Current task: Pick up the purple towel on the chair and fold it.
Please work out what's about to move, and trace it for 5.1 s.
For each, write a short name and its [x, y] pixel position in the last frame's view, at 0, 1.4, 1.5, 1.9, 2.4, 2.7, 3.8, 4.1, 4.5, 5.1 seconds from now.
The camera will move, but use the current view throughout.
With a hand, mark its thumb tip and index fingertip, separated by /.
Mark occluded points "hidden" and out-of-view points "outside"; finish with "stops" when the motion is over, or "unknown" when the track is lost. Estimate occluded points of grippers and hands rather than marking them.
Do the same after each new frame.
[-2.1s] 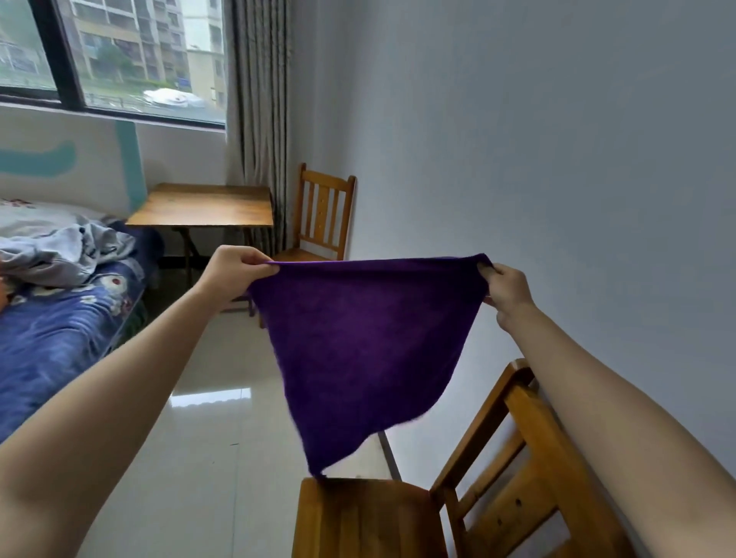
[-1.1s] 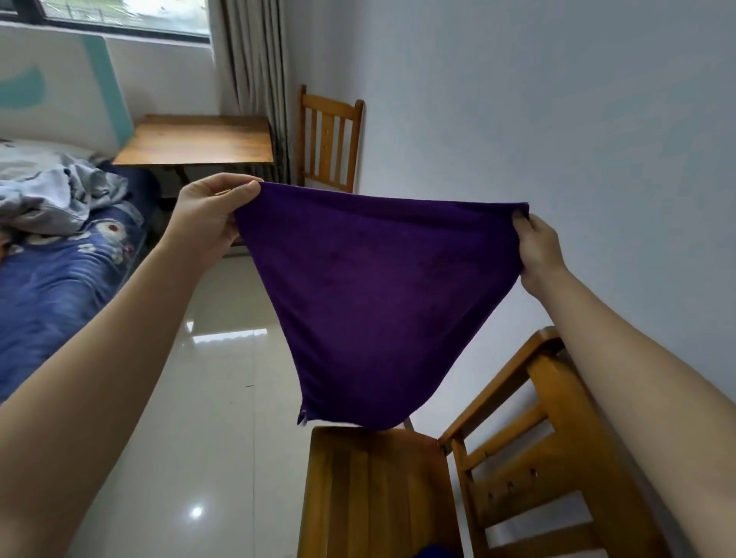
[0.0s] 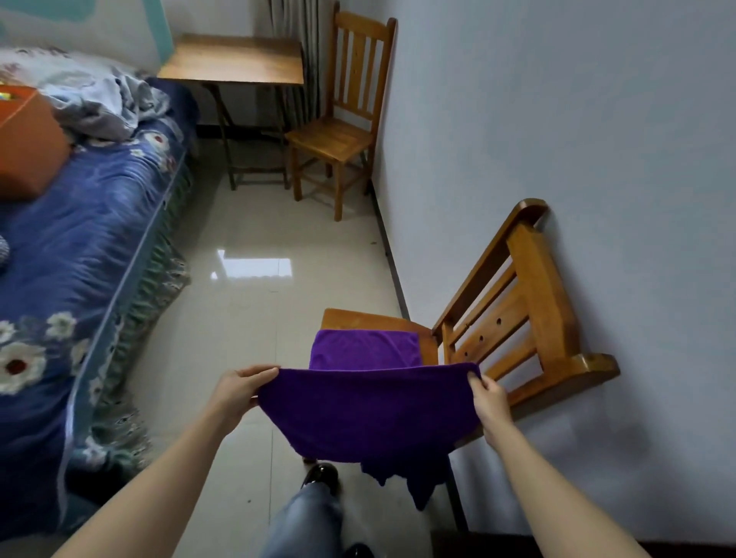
purple towel: [370, 400] [368, 378] [369, 379] [370, 384] [369, 383] [365, 362] [366, 339] [365, 349] stops
left hand: [277, 372]/[283, 370] [309, 331]/[309, 330] [310, 332]/[310, 332] [315, 341]/[315, 340] [315, 340]/[317, 336] [309, 318]/[312, 313] [295, 358]/[300, 351] [297, 361]/[302, 357] [309, 336]/[313, 333] [317, 314]/[320, 313]
right hand: [469, 371]/[458, 376] [419, 333]/[415, 343] [417, 334]/[414, 344] [411, 342]/[414, 330] [413, 340]/[414, 338] [422, 326]/[422, 323] [434, 382]/[431, 373] [434, 385]/[428, 379] [434, 364]/[432, 360] [436, 346]/[437, 344]

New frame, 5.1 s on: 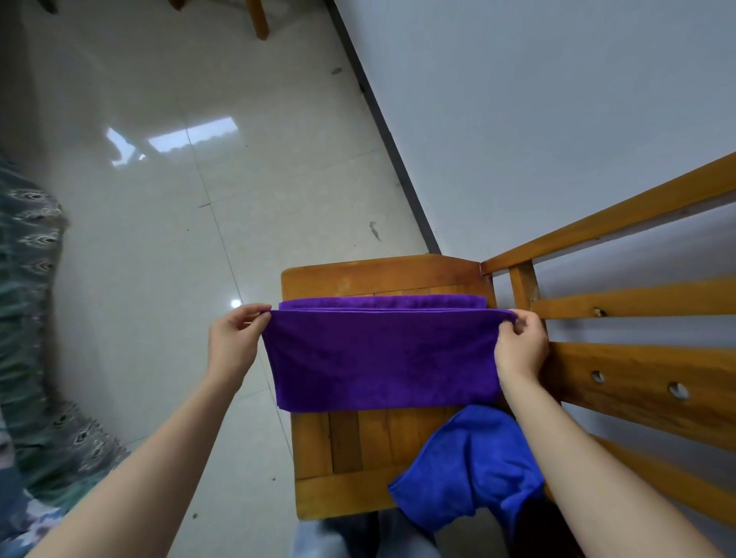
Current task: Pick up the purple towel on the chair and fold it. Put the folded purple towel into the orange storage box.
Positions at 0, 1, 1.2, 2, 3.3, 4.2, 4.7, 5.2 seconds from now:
purple towel: [386, 354] [384, 347] [383, 347] [352, 356] [346, 361] [346, 354] [355, 415] hidden
left hand: [265, 311]/[270, 305] [312, 390]/[300, 346] [316, 384]/[298, 349] [316, 384]/[324, 351] [334, 342]/[316, 310] [321, 405]/[332, 381] [287, 466]/[291, 416] unknown
right hand: [510, 321]/[507, 310] [466, 367]/[496, 348] [462, 361]/[491, 348] [349, 372]/[360, 363] [354, 343]/[366, 304] [384, 398]/[372, 385] [426, 397]/[406, 405] unknown

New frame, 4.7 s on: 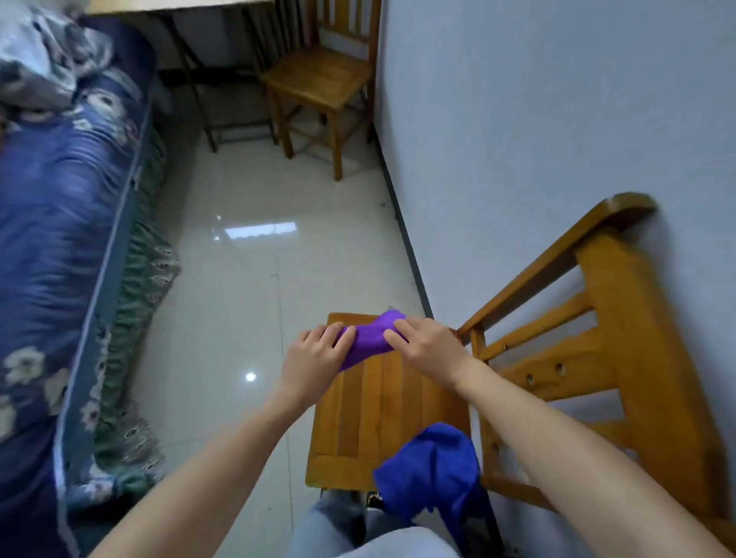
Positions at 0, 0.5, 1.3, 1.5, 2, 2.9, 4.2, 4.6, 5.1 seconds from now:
purple towel: [370, 338] [203, 184] hidden outside outside outside outside outside outside
left hand: [334, 366]/[345, 329] [118, 162]/[124, 110] unknown
right hand: [402, 340]/[392, 328] [281, 143]/[248, 103] unknown

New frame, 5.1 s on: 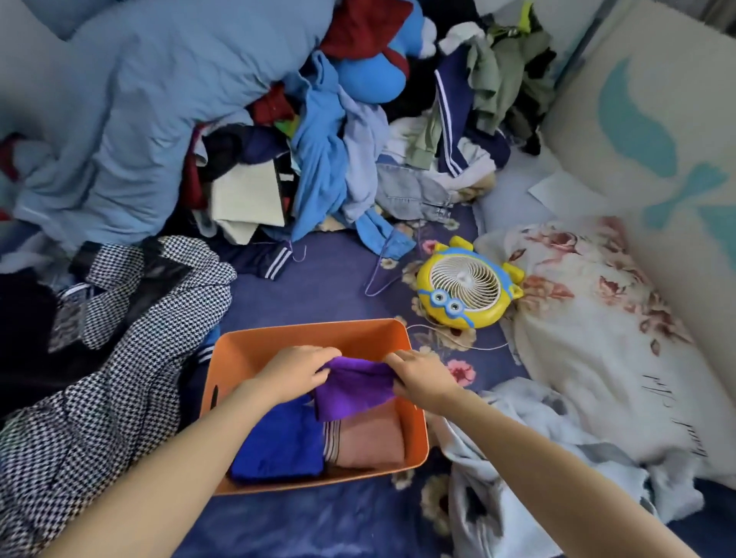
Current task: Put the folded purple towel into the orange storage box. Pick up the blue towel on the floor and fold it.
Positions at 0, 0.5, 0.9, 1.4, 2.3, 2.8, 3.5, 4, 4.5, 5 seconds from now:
purple towel: [354, 387] [359, 369] [359, 413] [366, 420] [366, 420] hidden hidden hidden hidden hidden
left hand: [326, 364]/[335, 355] [322, 400]/[340, 390] [341, 458]/[343, 445] [337, 411]/[338, 397] [308, 416]/[294, 375] unknown
right hand: [396, 375]/[387, 358] [376, 381]/[375, 385] [385, 446]/[384, 443] [407, 396]/[402, 386] [490, 438]/[477, 342] outside unknown

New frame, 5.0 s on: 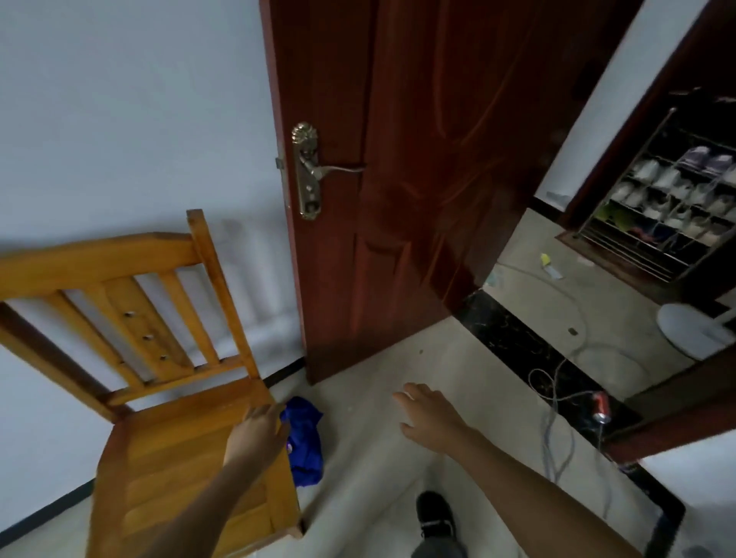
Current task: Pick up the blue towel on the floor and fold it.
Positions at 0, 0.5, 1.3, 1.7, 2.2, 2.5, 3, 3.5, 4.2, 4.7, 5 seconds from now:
blue towel: [302, 441] [302, 441] [301, 436] [307, 427] [354, 361] [354, 319] [314, 306] [237, 382] outside outside [79, 407]
left hand: [287, 416]/[285, 397] [337, 415]/[327, 407] [311, 449]/[291, 437] [317, 428]/[317, 428] [319, 353]/[315, 352] [308, 324]/[307, 317] [201, 348]/[194, 335] outside unknown
right hand: [400, 416]/[390, 387] [386, 387]/[373, 378] [313, 430]/[300, 424] [322, 414]/[323, 412] [328, 324]/[333, 318] [319, 249]/[324, 243] [270, 172]/[316, 166] [142, 211]/[196, 192] outside outside [46, 270]/[58, 267]

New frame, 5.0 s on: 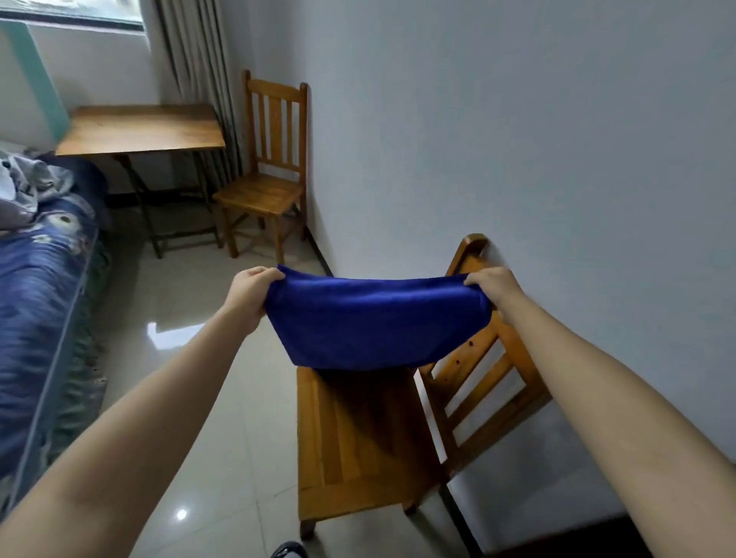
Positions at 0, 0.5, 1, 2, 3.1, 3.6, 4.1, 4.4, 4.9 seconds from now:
blue towel: [374, 320] [374, 414] [359, 399] [356, 401] [357, 403] [349, 336] [333, 293] [338, 295] [322, 282]
left hand: [283, 277]/[286, 280] [299, 412]/[301, 416] [297, 399]/[302, 395] [318, 394]/[305, 384] [295, 450]/[292, 445] [280, 333]/[281, 323] [265, 267]/[264, 259] [257, 262]/[255, 256] [248, 255]/[258, 249]
right hand: [464, 281]/[466, 285] [453, 409]/[452, 415] [427, 395]/[423, 395] [399, 390]/[408, 379] [431, 436]/[428, 426] [411, 324]/[415, 314] [418, 276]/[414, 269] [416, 271]/[410, 271] [400, 267]/[395, 259]

